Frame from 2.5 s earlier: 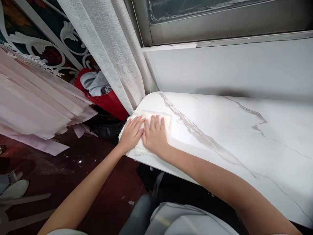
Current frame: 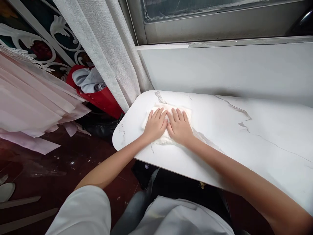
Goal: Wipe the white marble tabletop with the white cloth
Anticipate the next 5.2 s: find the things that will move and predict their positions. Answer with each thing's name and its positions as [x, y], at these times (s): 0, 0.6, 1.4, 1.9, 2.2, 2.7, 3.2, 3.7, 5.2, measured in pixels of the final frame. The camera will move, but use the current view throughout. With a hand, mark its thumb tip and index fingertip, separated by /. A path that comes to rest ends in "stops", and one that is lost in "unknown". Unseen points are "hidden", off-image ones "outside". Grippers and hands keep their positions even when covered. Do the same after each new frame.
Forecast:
white cloth: [167, 124] [193, 155] [194, 103] [211, 101] [220, 106] [224, 136] [251, 169] [270, 154] [311, 129]
left hand: [165, 119]/[167, 112] [192, 149]/[194, 132] [193, 98]/[195, 93] [211, 95]/[210, 90] [220, 102]/[218, 96] [228, 131]/[223, 118] [253, 165]/[250, 144] [279, 150]/[273, 131] outside/[311, 113]
right hand: [168, 123]/[168, 113] [195, 155]/[189, 136] [198, 98]/[193, 94] [216, 95]/[210, 91] [225, 102]/[222, 96] [231, 130]/[227, 118] [256, 165]/[255, 144] [279, 148]/[269, 130] outside/[306, 111]

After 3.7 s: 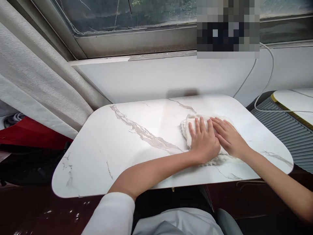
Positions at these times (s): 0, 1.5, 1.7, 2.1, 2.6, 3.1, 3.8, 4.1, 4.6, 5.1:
white cloth: [211, 139] [231, 112] [238, 120] [255, 150] [241, 161] [213, 129] [194, 105] [186, 105] [184, 115] [190, 159]
left hand: [214, 135]/[209, 120] [234, 109]/[228, 101] [242, 116]/[234, 107] [265, 146]/[255, 130] [249, 162]/[240, 142] [219, 126]/[214, 114] [195, 101]/[195, 95] [187, 102]/[187, 95] [185, 113]/[185, 105] [191, 158]/[191, 140]
right hand: [215, 133]/[207, 120] [234, 107]/[225, 99] [242, 115]/[232, 106] [263, 143]/[253, 128] [245, 155]/[236, 137] [218, 120]/[212, 113] [197, 98]/[194, 94] [189, 98]/[186, 94] [186, 110]/[184, 103] [192, 153]/[190, 133]

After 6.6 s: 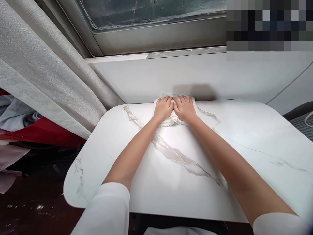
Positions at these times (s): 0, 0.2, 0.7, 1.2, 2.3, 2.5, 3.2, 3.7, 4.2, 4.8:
white cloth: [174, 110] [169, 110] [158, 125] [154, 177] [135, 123] [139, 115] [120, 117] [107, 152] [98, 182] [114, 139]
left hand: [172, 102]/[173, 99] [165, 102]/[168, 99] [154, 118]/[156, 112] [149, 167]/[153, 147] [131, 116]/[134, 111] [134, 109]/[137, 104] [115, 114]/[119, 107] [100, 147]/[106, 136] [87, 180]/[94, 162] [109, 134]/[112, 126]
right hand: [175, 104]/[173, 99] [170, 104]/[168, 99] [158, 121]/[158, 112] [153, 174]/[149, 152] [134, 119]/[136, 111] [138, 111]/[140, 104] [116, 115]/[120, 107] [101, 151]/[106, 136] [88, 186]/[92, 163] [111, 136]/[111, 125]

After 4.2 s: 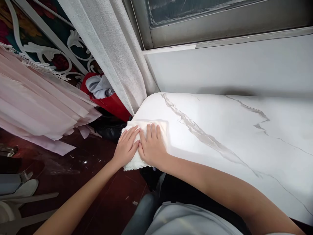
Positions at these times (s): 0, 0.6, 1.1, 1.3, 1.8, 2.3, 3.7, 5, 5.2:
white cloth: [144, 144] [154, 117] [170, 99] [177, 100] [182, 118] [189, 157] [235, 113] [264, 136] [258, 114]
left hand: [138, 139]/[141, 129] [151, 112]/[153, 107] [167, 95]/[169, 91] [174, 95]/[176, 92] [179, 113]/[181, 106] [188, 151]/[191, 135] [234, 106]/[235, 101] [269, 131]/[268, 117] [262, 110]/[261, 101]
right hand: [139, 143]/[141, 129] [153, 114]/[153, 106] [170, 96]/[169, 91] [177, 97]/[177, 91] [182, 115]/[182, 107] [192, 155]/[188, 138] [239, 110]/[236, 101] [272, 130]/[267, 116] [266, 109]/[259, 100]

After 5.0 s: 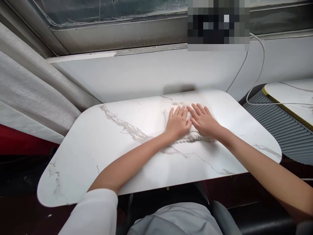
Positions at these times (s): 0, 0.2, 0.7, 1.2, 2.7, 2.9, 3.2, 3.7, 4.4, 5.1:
white cloth: [189, 124] [183, 108] [205, 103] [222, 128] [219, 100] [219, 101] [226, 115] [230, 148] [195, 114] [179, 103]
left hand: [189, 119]/[187, 109] [183, 104]/[182, 97] [208, 100]/[203, 94] [227, 127]/[221, 115] [217, 95]/[215, 91] [217, 98]/[215, 91] [225, 113]/[221, 104] [228, 150]/[224, 132] [193, 107]/[191, 101] [176, 96]/[175, 93]
right hand: [191, 118]/[187, 108] [186, 103]/[182, 96] [209, 98]/[207, 92] [228, 124]/[223, 112] [219, 94]/[215, 88] [219, 96]/[216, 90] [228, 111]/[223, 103] [230, 145]/[224, 129] [197, 107]/[193, 101] [180, 97]/[178, 91]

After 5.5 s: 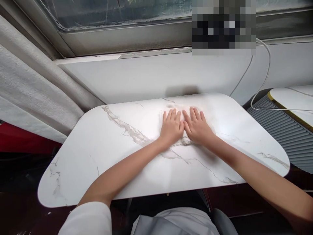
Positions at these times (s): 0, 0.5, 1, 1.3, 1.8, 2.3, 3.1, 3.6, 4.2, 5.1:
white cloth: [183, 125] [176, 170] [161, 139] [165, 114] [161, 104] [149, 108] [129, 179] [119, 134] [120, 108] [83, 145]
left hand: [181, 121]/[179, 112] [170, 168]/[173, 149] [156, 135]/[157, 125] [161, 110]/[162, 104] [156, 98]/[159, 96] [143, 105]/[146, 100] [124, 175]/[128, 153] [113, 132]/[115, 123] [112, 106]/[117, 101] [73, 146]/[80, 135]
right hand: [185, 122]/[183, 111] [174, 169]/[172, 145] [159, 136]/[159, 123] [164, 109]/[162, 103] [161, 99]/[160, 97] [149, 105]/[148, 100] [132, 183]/[125, 158] [120, 131]/[115, 124] [118, 106]/[119, 100] [82, 145]/[83, 132]

